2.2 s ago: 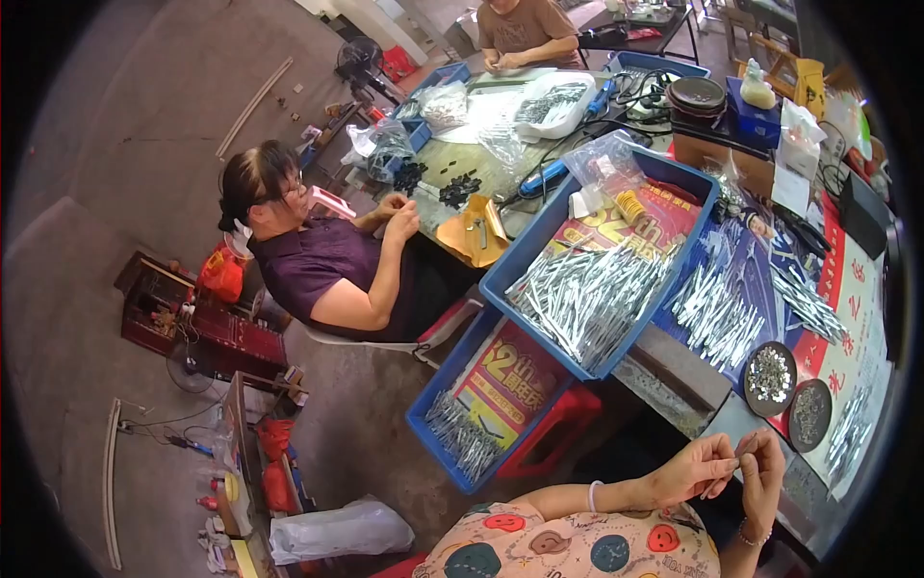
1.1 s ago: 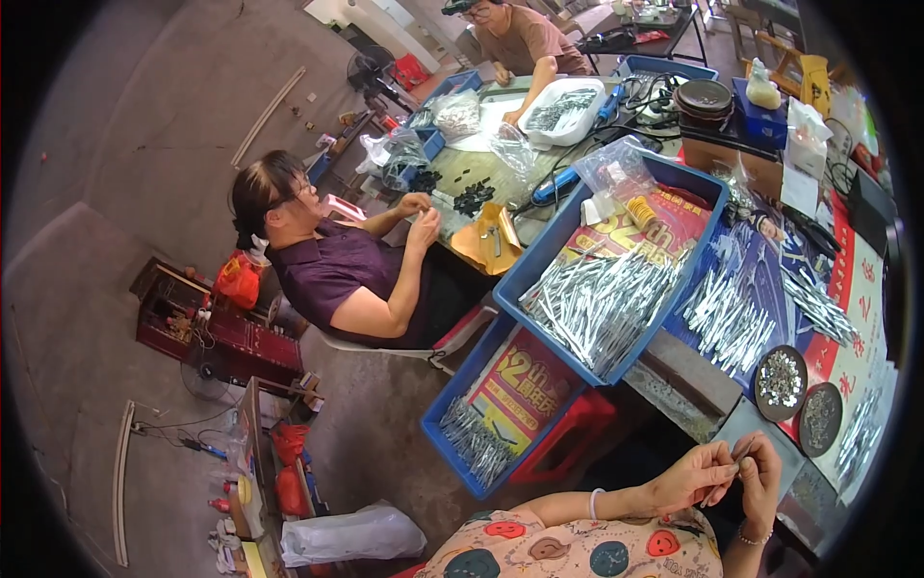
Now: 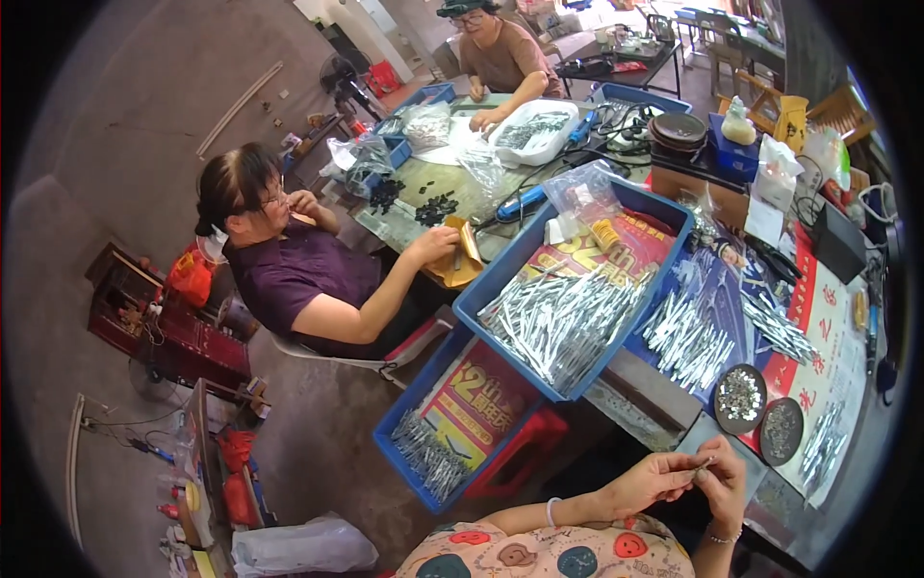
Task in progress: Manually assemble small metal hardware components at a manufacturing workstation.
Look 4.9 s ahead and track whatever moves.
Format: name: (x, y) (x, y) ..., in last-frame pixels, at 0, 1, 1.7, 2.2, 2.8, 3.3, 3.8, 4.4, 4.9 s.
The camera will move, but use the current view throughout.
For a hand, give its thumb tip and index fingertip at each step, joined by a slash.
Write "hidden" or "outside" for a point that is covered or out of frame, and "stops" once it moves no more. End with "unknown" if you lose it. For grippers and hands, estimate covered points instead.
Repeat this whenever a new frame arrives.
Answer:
thin silver metal strip: (702, 467) (707, 449) hidden hidden hidden (701, 466) (701, 407) (709, 411) (686, 414)
left hand: (693, 473)/(707, 468) (697, 454)/(704, 447) (698, 444)/(699, 429) (693, 466)/(696, 443) (674, 457)/(679, 437) (692, 475)/(700, 467) (704, 420)/(700, 408) (437, 236)/(409, 209) (406, 236)/(379, 212)
right hand: (697, 476)/(697, 467) (727, 453)/(729, 447) (700, 475)/(711, 449) (678, 496)/(685, 473) (669, 475)/(671, 462) (722, 461)/(724, 449) (714, 400)/(707, 401) (739, 386)/(732, 390) (717, 384)/(710, 393)

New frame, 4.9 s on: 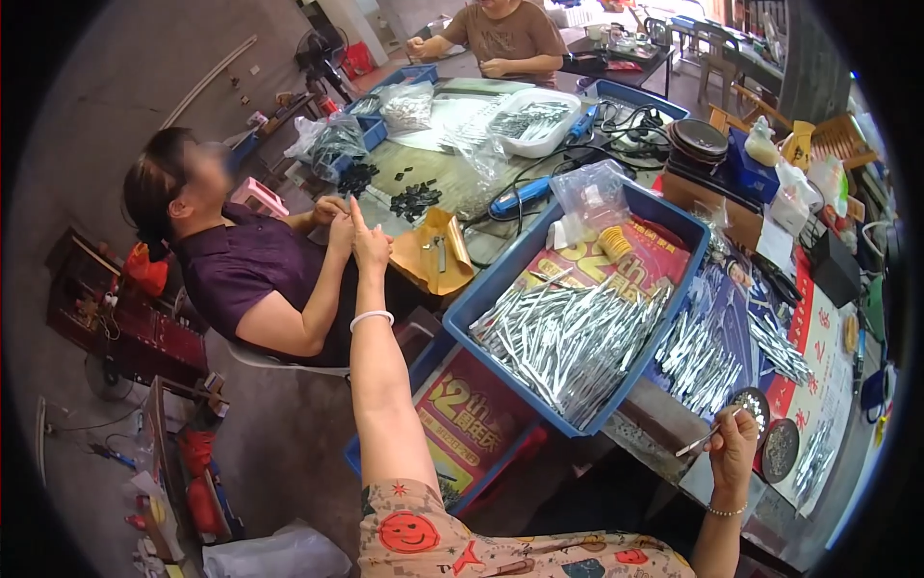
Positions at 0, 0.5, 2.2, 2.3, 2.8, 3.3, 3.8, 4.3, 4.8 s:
thin silver metal strip: (699, 441) (693, 458) (721, 495) (724, 497) (738, 463) (719, 455) (737, 446) (729, 451) (721, 456)
left hand: (379, 228)/(350, 200) (359, 239)/(322, 213) (710, 502)/(729, 474) (716, 502)/(733, 475) (726, 478)/(733, 442) (712, 471)/(720, 443) (721, 464)/(736, 438) (713, 465)/(723, 453) (711, 464)/(718, 451)
right hand: (732, 411)/(723, 419) (724, 426)/(716, 433) (741, 476)/(734, 479) (742, 479)/(735, 482) (756, 447)/(731, 459) (736, 448)/(722, 455) (742, 441)/(753, 427) (739, 456)/(748, 439) (742, 464)/(740, 456)

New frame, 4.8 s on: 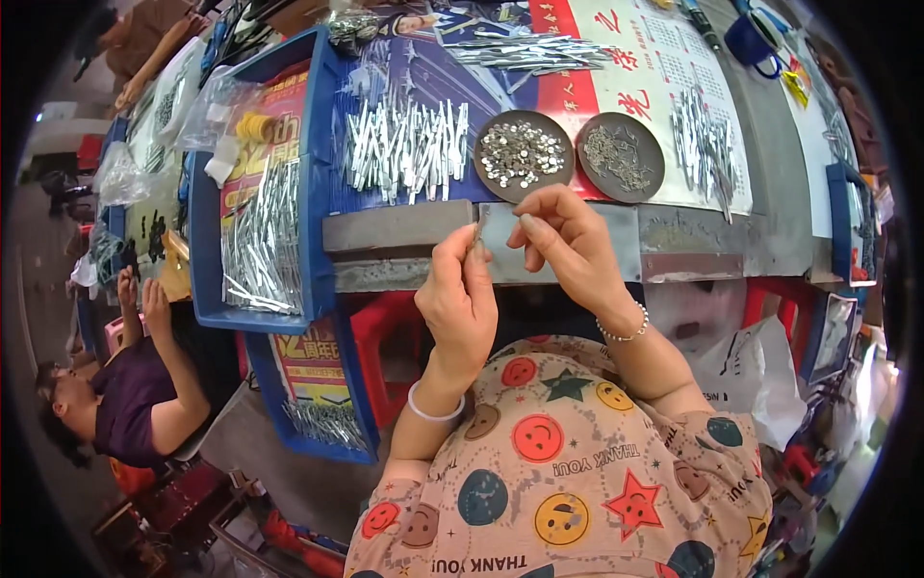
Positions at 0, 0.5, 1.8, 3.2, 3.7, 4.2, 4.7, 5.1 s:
thin silver metal strip: (479, 234) (508, 266) (273, 349) (528, 341) (587, 265) (528, 193) (516, 197) (524, 215)
left hand: (473, 252)/(469, 232) (500, 272)/(498, 250) (220, 313)/(212, 319) (483, 320)/(492, 314) (543, 316)/(552, 305) (517, 216)/(514, 183) (508, 205)/(511, 180) (515, 216)/(515, 197)
right hand: (527, 223)/(520, 213) (518, 270)/(517, 270) (284, 362)/(288, 361) (521, 324)/(516, 336) (596, 237)/(575, 254) (534, 181)/(514, 209) (529, 188)/(514, 202) (535, 219)/(523, 210)

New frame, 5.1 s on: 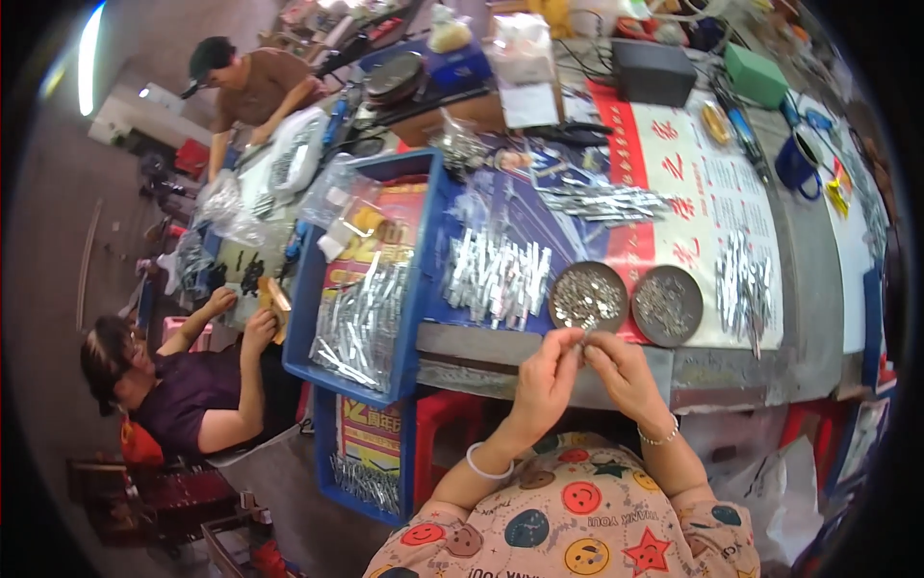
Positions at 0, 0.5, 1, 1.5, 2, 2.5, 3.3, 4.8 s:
thin silver metal strip: (580, 348) (553, 344) (571, 350) (544, 369) (507, 378) (541, 429) (559, 426) (593, 362)
left hand: (573, 349)/(576, 333) (542, 355)/(548, 339) (475, 364)/(477, 352) (205, 373)/(233, 377) (217, 372)/(241, 383) (550, 413)/(523, 386) (543, 420)/(519, 393) (595, 374)/(594, 338)
right hand: (588, 353)/(581, 344) (571, 361)/(563, 346) (588, 317)/(584, 330) (561, 323)/(567, 338) (509, 335)/(516, 355) (546, 387)/(551, 402) (568, 382)/(568, 399) (604, 340)/(603, 357)

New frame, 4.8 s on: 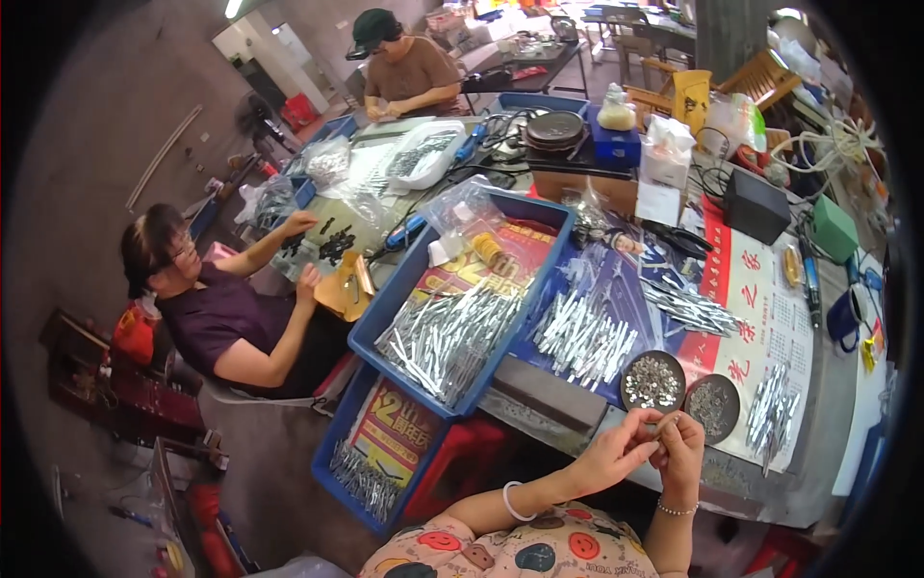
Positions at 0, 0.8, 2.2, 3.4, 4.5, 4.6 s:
thin silver metal strip: (654, 438) (632, 449) (614, 485) (662, 415) (635, 424) (628, 430)
left hand: (653, 447)/(662, 419) (280, 319)/(312, 341) (574, 485)/(556, 489) (651, 426)/(652, 404) (274, 390)/(274, 392) (241, 431)/(244, 438)
right hand: (670, 422)/(662, 436) (658, 416)/(654, 432) (643, 447)/(635, 461) (681, 401)/(654, 419) (664, 394)/(656, 406) (652, 398)/(647, 409)

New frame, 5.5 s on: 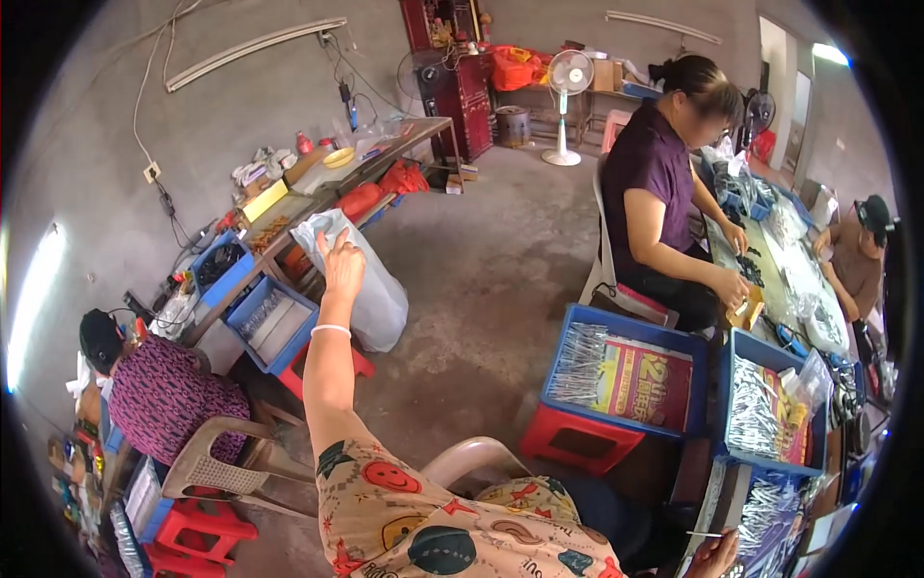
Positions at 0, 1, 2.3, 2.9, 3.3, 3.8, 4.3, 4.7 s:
thin silver metal strip: (705, 533) (693, 521) (676, 505) (673, 574) hidden hidden hidden outside
left hand: (354, 256)/(353, 259) (333, 285)/(331, 293) (255, 324)/(257, 329) (596, 545)/(616, 548) (610, 577)/outside outside outside outside
right hand: (740, 531)/(723, 540) (730, 510)/(719, 518) (712, 484)/(700, 496) outside outside outside outside outside

